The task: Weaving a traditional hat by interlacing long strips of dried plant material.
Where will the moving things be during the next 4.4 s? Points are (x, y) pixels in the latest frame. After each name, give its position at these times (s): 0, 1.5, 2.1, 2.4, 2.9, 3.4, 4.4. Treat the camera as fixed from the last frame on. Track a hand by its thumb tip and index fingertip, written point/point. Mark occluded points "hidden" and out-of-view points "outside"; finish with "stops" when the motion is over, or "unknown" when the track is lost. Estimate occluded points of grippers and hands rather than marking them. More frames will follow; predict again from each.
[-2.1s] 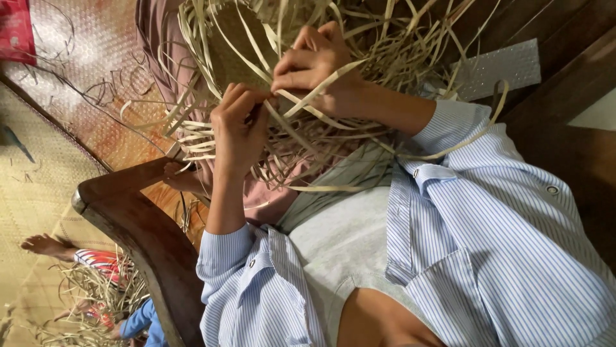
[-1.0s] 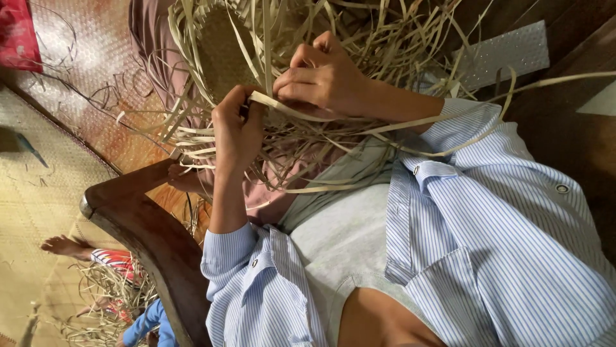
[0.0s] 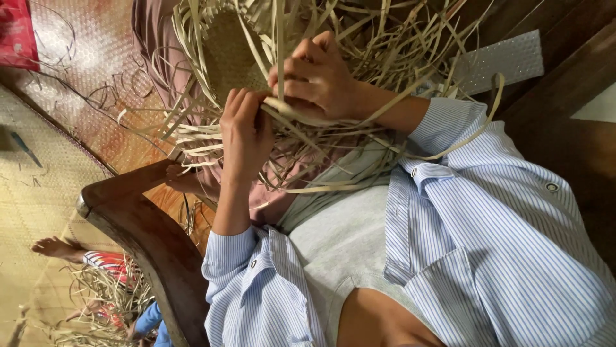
left hand: (261, 106)/(270, 101) (271, 111)/(276, 94) (272, 111)/(276, 107) (266, 109)/(273, 104) (267, 108)/(268, 107) (268, 104)/(274, 104) (264, 122)/(284, 106)
right hand: (269, 96)/(276, 89) (294, 103)/(286, 106) (290, 99)/(296, 98) (293, 98)/(297, 97) (263, 59)/(272, 68) (298, 96)/(311, 108) (292, 104)/(292, 108)

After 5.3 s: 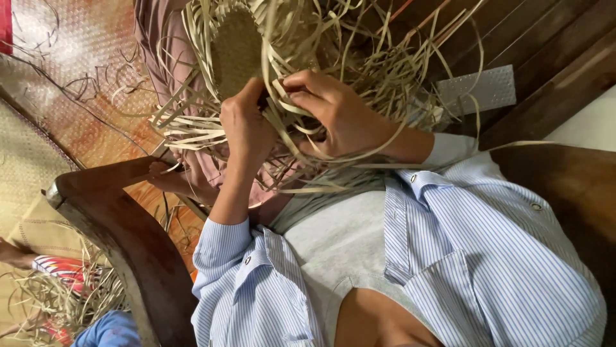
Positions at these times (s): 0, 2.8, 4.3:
left hand: (282, 98)/(273, 89) outside (252, 178)/(238, 194)
right hand: (296, 133)/(287, 107) (305, 123)/(307, 128) (267, 62)/(281, 46)

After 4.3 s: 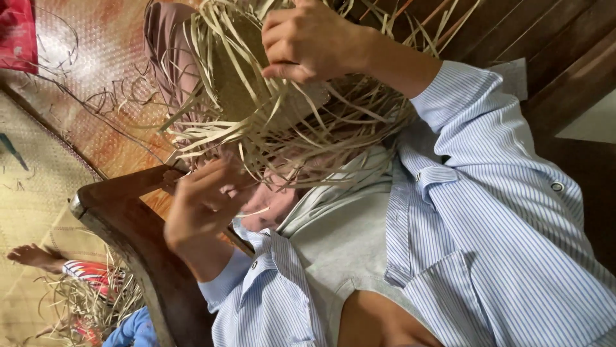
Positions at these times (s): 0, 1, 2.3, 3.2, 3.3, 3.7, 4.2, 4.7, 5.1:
partly woven straw hat with loose strips: (265, 72) (251, 76) (243, 81) (246, 90) (245, 91) (247, 91) (242, 91) (244, 90) (244, 83)
left hand: (252, 192)/(239, 208) (249, 116)/(242, 113) (230, 133)/(230, 125) (237, 133)/(237, 136) (238, 135)/(240, 137) (239, 131)/(241, 135) (242, 126)/(244, 126) (245, 124)/(248, 122) (256, 119)/(252, 120)
right hand: (265, 77)/(279, 60) (274, 107)/(270, 96) (221, 108)/(231, 109) (242, 140)/(253, 141) (242, 139)/(252, 140) (259, 145)/(270, 149) (266, 128)/(258, 138) (250, 117)/(252, 115) (251, 113)/(248, 92)

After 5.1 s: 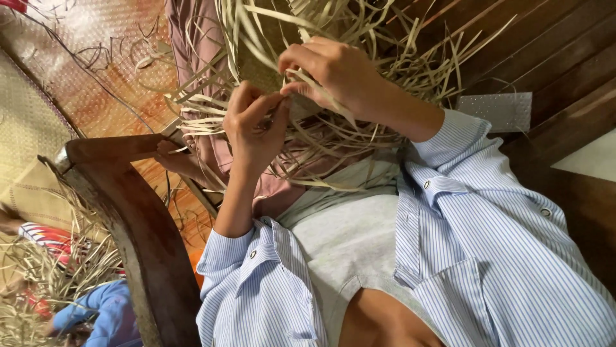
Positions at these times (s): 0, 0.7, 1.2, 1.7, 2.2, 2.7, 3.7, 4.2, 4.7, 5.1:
partly woven straw hat with loose strips: (284, 58) (292, 53) (287, 54) (289, 55) (299, 50) (300, 56) (294, 55) (293, 53) (302, 55) (302, 57)
left hand: (289, 97)/(285, 98) (283, 94)/(284, 100) (284, 104)/(281, 104) (292, 99)/(291, 97) (296, 104)/(302, 107) (285, 99)/(295, 98) (284, 109)/(294, 110) (287, 110)/(300, 102) (300, 105)/(314, 93) (300, 110)/(309, 102)
right hand: (283, 90)/(287, 67) (306, 111)/(301, 99) (307, 112)/(296, 101) (307, 79)/(299, 87) (296, 99)/(305, 78) (309, 128)/(320, 128) (301, 120)/(300, 99) (307, 94)/(307, 85) (310, 88)/(305, 50) (332, 87)/(326, 101)

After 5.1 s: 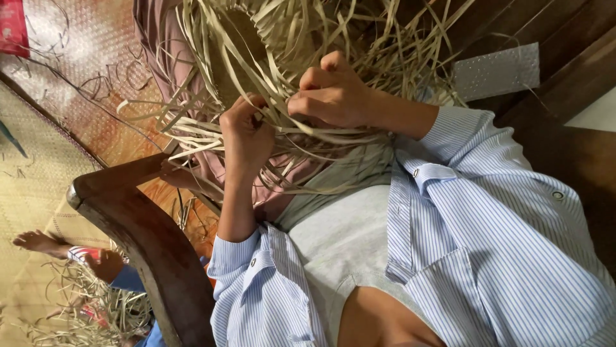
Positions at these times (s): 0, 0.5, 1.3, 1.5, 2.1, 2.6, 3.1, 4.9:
partly woven straw hat with loose strips: (260, 64) (258, 64) (259, 68) (264, 67) (274, 64) (275, 65) (279, 65) (241, 79)
left hand: (273, 115)/(279, 107) (258, 118)/(272, 106) (274, 111)/(280, 103) (276, 112)/(280, 94) (265, 118)/(276, 93) (279, 107)/(264, 95) (278, 111)/(263, 86) (259, 103)/(265, 101)
right hand: (296, 89)/(293, 105) (292, 108)/(288, 108) (259, 88)/(262, 87) (268, 97)/(268, 77) (292, 78)/(277, 78) (286, 83)/(273, 85) (280, 81)/(275, 69) outside

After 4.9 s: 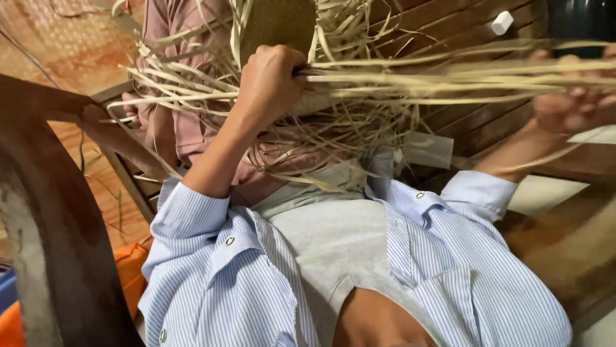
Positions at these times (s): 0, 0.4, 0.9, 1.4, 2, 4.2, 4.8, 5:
partly woven straw hat with loose strips: (284, 53) (298, 51) (304, 55) (313, 53) (353, 38) (344, 34) stops
left hand: (289, 83)/(296, 84) (315, 77)/(332, 69) unknown
right hand: (567, 89)/(557, 74) (580, 111)/(593, 112) (346, 135)/(335, 130) (368, 114)/(374, 90) (379, 49)/(380, 67) (371, 67)/(383, 89) (341, 52)/(353, 43) (334, 61)/(336, 32)

